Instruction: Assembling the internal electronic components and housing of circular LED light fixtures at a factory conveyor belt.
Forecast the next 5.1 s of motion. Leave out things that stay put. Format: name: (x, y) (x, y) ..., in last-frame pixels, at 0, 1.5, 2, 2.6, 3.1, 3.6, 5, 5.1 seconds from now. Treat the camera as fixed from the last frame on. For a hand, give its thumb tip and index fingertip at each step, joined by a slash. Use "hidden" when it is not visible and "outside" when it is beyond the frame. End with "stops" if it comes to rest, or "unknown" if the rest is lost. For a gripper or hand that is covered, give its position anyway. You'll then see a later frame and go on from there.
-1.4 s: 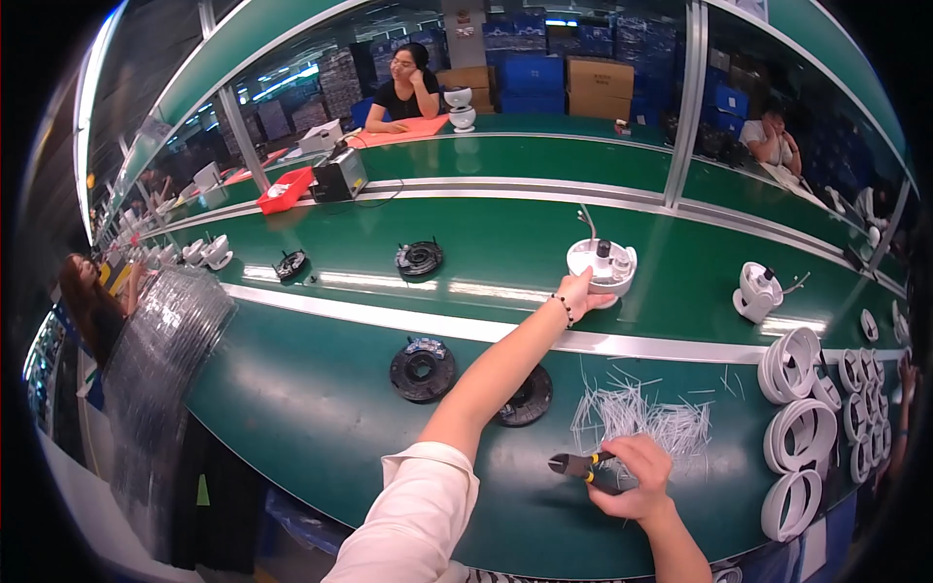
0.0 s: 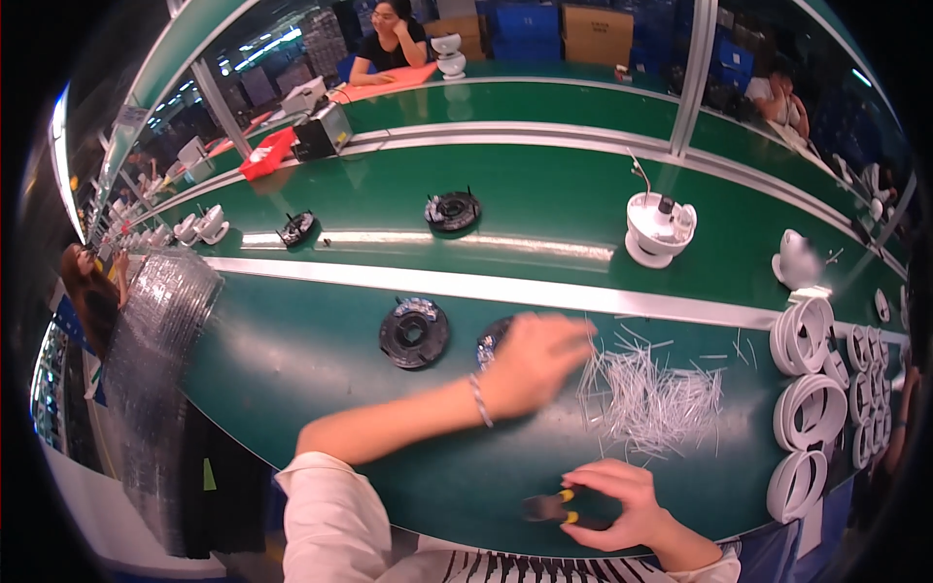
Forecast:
black and yellow cutting pliers: (563, 509) (498, 507) stops
black disc with circuit board: (452, 211) (588, 264) (569, 283) (540, 275) (534, 276) (563, 299) (584, 334) (594, 324)
white plastic ring cover: (799, 485) (799, 483) (797, 486) (593, 419) (524, 441) (630, 335) (583, 331) (595, 320)
left hand: (565, 364)/(587, 351) (546, 241)/(559, 237) (542, 285)/(560, 254) (530, 292)/(542, 259) (547, 298)/(557, 266) (566, 331)/(565, 283) (550, 290)/(590, 297) (554, 276)/(593, 288)
right hand: (568, 521)/(569, 479) (793, 477)/(797, 484) (806, 482)/(816, 479) (590, 483)/(630, 458) (523, 503)/(539, 404) (587, 383)/(688, 296) (559, 403)/(622, 309) (568, 404)/(635, 314)

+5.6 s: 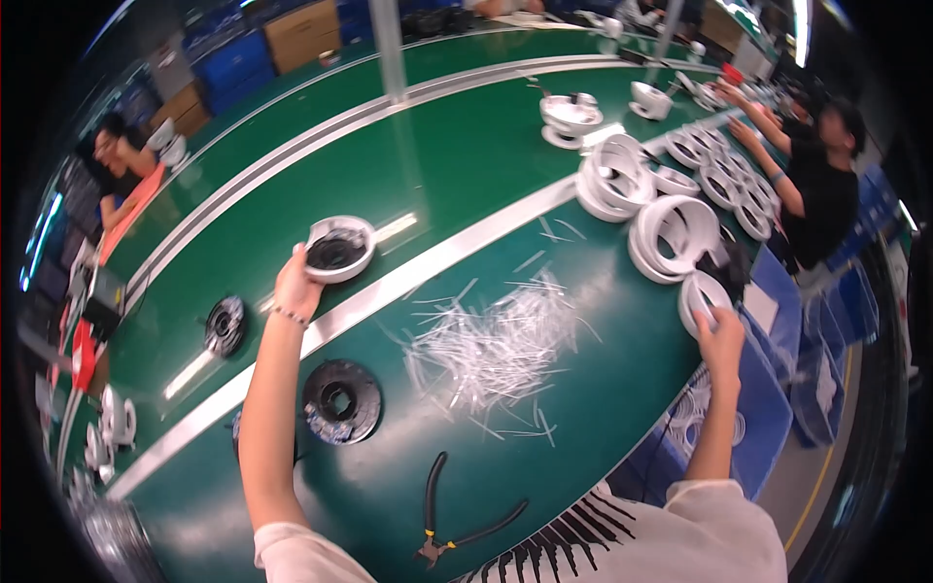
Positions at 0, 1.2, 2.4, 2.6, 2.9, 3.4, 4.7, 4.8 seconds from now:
black disc with circuit board: (338, 249) (306, 277) stops
white plastic ring cover: (340, 248) (301, 276) stops
black disc with circuit board: (224, 324) (254, 339) (273, 353) (298, 357) (329, 369) (313, 383) (327, 404) (324, 397)
white plastic ring cover: (706, 305) (408, 475) (391, 478) (381, 431) (322, 376) (306, 392) (317, 416) (313, 410)
left hand: (299, 244)/(312, 241) (218, 325)/(229, 314) (240, 334)/(252, 321) (269, 336)/(280, 324) (299, 375)/(313, 337) (264, 355)/(302, 327) (267, 370)/(319, 351) (266, 363)/(317, 344)
right hand: (697, 314)/(710, 310) (456, 517)/(396, 454) (443, 509)/(382, 420) (435, 477)/(391, 336) (358, 425)/(352, 286) (353, 441)/(306, 307) (368, 457)/(317, 326) (365, 453)/(312, 318)

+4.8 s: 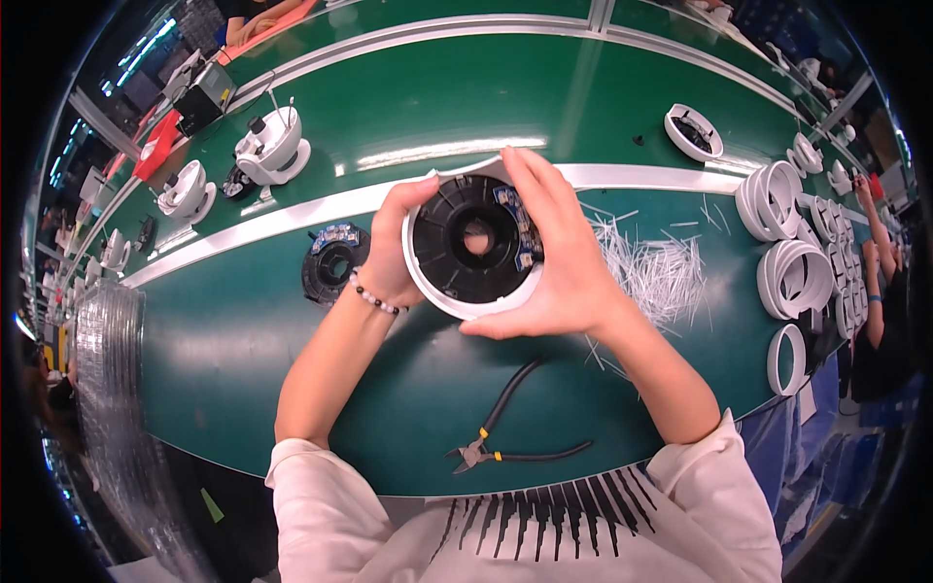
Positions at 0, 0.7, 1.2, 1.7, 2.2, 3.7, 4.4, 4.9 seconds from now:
black and yellow cutting pliers: (493, 443) (493, 443) (493, 443) (493, 443) (493, 443) (493, 443) (538, 444) (593, 141)
black disc with circuit board: (475, 238) (509, 247) (494, 234) (507, 232) (492, 240) (485, 218) (696, 88) (696, 88)
white plastic ring cover: (474, 240) (514, 241) (498, 239) (511, 234) (492, 244) (487, 227) (697, 85) (697, 85)
left hand: (424, 175)/(492, 183) (507, 281)/(477, 208) (461, 203)/(464, 194) (406, 174)/(504, 177) (413, 178)/(508, 186) (435, 183)/(484, 199) (579, 113)/(554, 125) (508, 63)/(490, 58)
right hand: (481, 318)/(517, 150) (516, 251)/(559, 191) (513, 189)/(525, 183) (513, 192)/(541, 145) (487, 334)/(529, 149) (530, 296)/(542, 232) (600, 432)/(559, 391) (632, 204)/(625, 145)

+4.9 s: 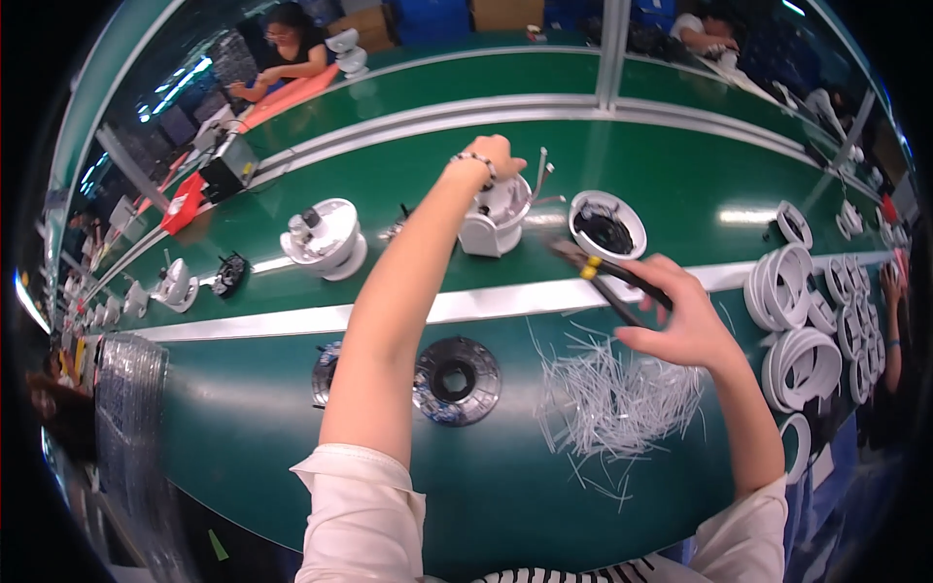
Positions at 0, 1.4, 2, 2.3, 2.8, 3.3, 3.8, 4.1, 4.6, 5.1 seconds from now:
black and yellow cutting pliers: (593, 267) (636, 203) (690, 260) (584, 215) (548, 194) (564, 197) (570, 209) (577, 213) (597, 213) (771, 191)
black disc with circuit board: (399, 227) (399, 227) (505, 225) (386, 290) (290, 304) (288, 361) stops
left hand: (520, 164)/(503, 157) (594, 137)/(586, 140) (498, 260)/(504, 246) (385, 337)/(381, 314) (300, 339)/(285, 325) (452, 178)/(453, 161) (526, 185)/(513, 178) (538, 189)/(525, 184) (572, 183)/(560, 177) (543, 262)/(566, 243)
right hand: (626, 337)/(626, 267) (655, 250)/(669, 224) (698, 334)/(715, 271) (614, 274)/(612, 225) (577, 229)/(579, 210) (595, 233)/(597, 192) (602, 246)/(611, 205) (610, 251)/(618, 214) (634, 248)/(639, 211) (798, 243)/(771, 223)

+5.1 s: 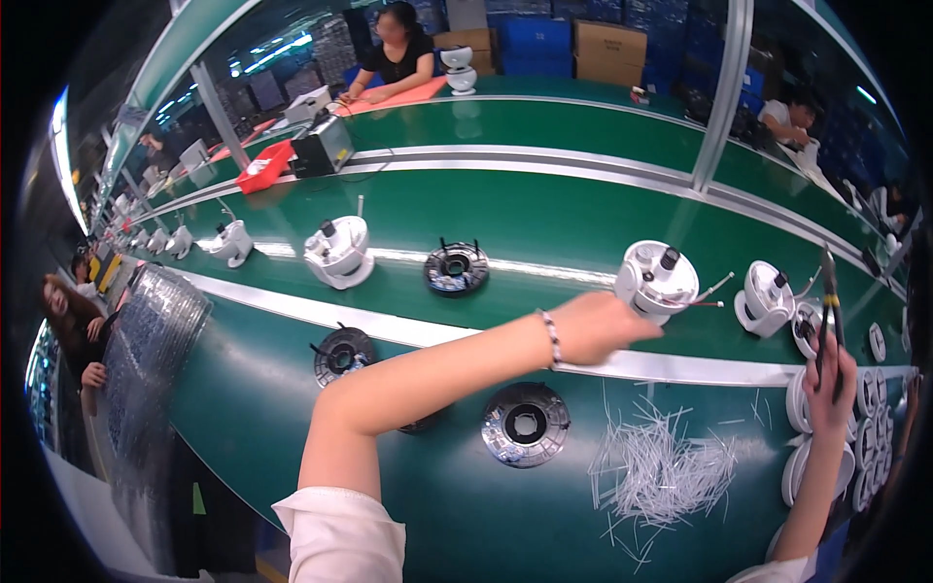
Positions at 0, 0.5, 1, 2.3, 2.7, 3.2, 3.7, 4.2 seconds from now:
black and yellow cutting pliers: (831, 303) (745, 457) (707, 484) (635, 519) (654, 425) (623, 442) (689, 463) (655, 534)
black disc with circuit board: (456, 268) (465, 278) hidden (275, 378) stops
white fixture housing with wires: (338, 251) (338, 251) (338, 251) (418, 245) (489, 301) (540, 371) (579, 325) (600, 251)
left hand: (628, 332)/(653, 319) (503, 286)/(501, 270) (324, 318)/(323, 310) (424, 246)/(399, 246) (461, 325)/(422, 279) (510, 386)/(447, 313) (547, 347)/(498, 291) (599, 249)/(585, 251)
right hand: (841, 354)/(823, 331) (761, 501)/(738, 463) (734, 518)/(705, 468) (651, 560)/(654, 493) (669, 486)/(698, 408) (647, 494)/(678, 419) (686, 512)/(701, 450) (665, 567)/(647, 511)

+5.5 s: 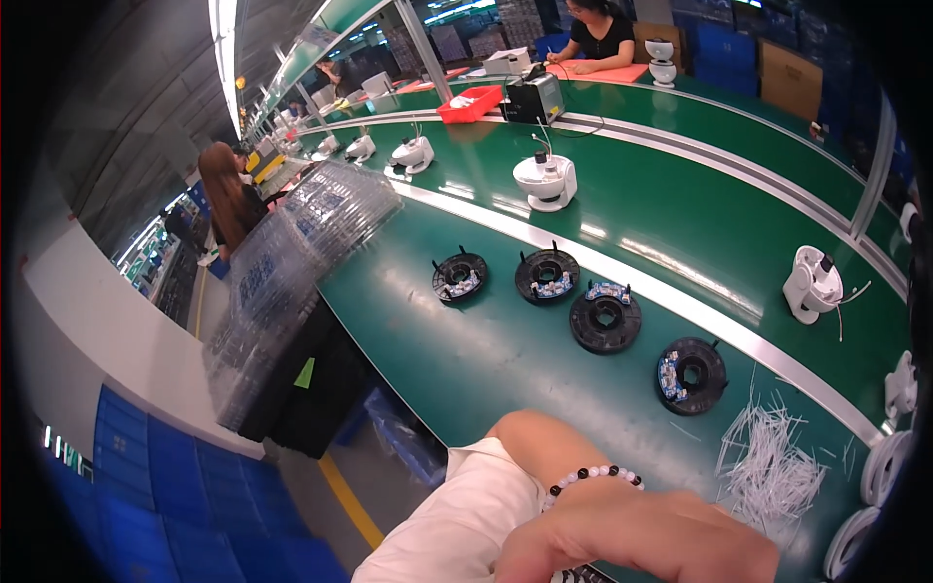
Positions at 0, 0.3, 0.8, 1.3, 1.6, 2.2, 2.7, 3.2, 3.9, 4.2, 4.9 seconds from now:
black disc with circuit board: (690, 376) (690, 376) (701, 375) (743, 367) (747, 368) (757, 344) (757, 344) (755, 340) (751, 361) (733, 387) (719, 406)
white plastic ring cover: hidden hidden hidden hidden hidden (696, 486) (662, 475) (658, 460) (773, 405) (752, 409) (719, 408)
right hand: (681, 553)/(684, 511) (660, 561)/(678, 510) (660, 565)/(692, 519) unknown

